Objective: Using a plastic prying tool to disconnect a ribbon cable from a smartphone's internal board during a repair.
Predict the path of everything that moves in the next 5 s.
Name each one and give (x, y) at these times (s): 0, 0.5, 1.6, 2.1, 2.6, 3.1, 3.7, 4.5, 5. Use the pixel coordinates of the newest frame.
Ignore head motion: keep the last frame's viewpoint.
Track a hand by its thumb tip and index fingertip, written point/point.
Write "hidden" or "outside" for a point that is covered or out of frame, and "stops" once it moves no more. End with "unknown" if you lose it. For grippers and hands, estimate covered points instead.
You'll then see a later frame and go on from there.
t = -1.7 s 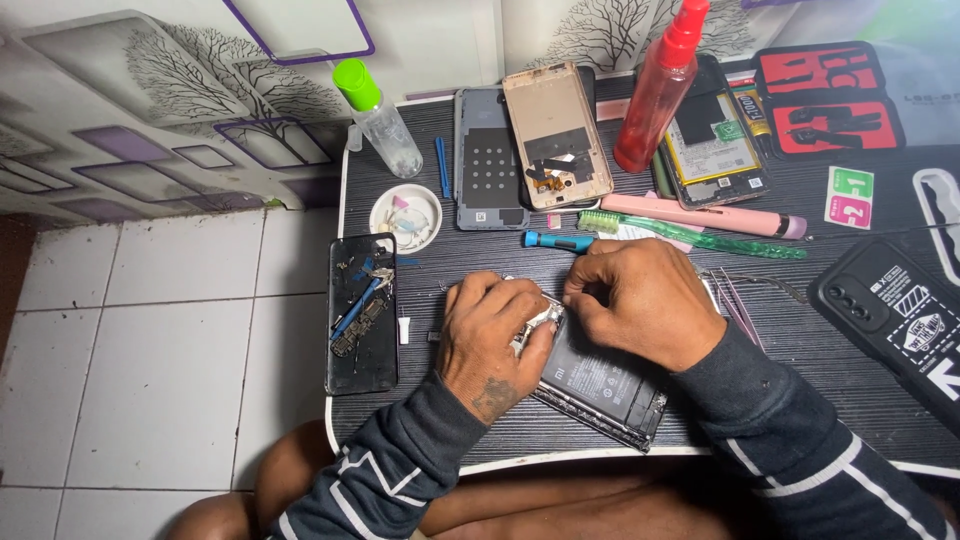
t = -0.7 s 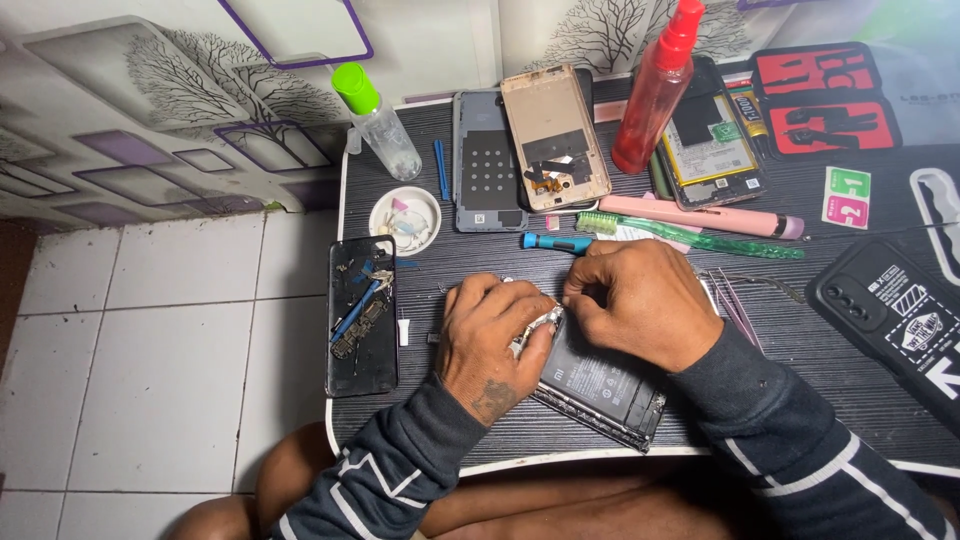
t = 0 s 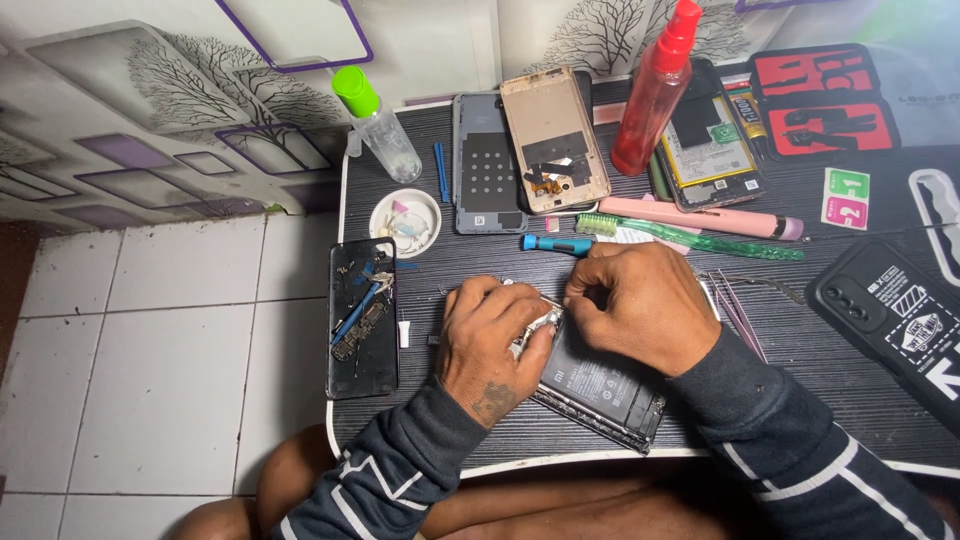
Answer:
left hand: (550, 328)/(548, 313) (548, 323)/(551, 309) (541, 307)/(548, 300) (553, 321)/(554, 307) (547, 314)/(549, 314) (548, 317)/(548, 319) (547, 311)/(547, 313) (544, 305)/(548, 302) (550, 311)/(552, 311)
right hand: (581, 294)/(585, 306) (581, 300)/(592, 310) (587, 303)/(599, 313) (593, 298)/(598, 310) (574, 313)/(576, 293) (574, 315)/(572, 305) (571, 319)/(573, 317) (582, 310)/(586, 315) (577, 311)/(582, 314)

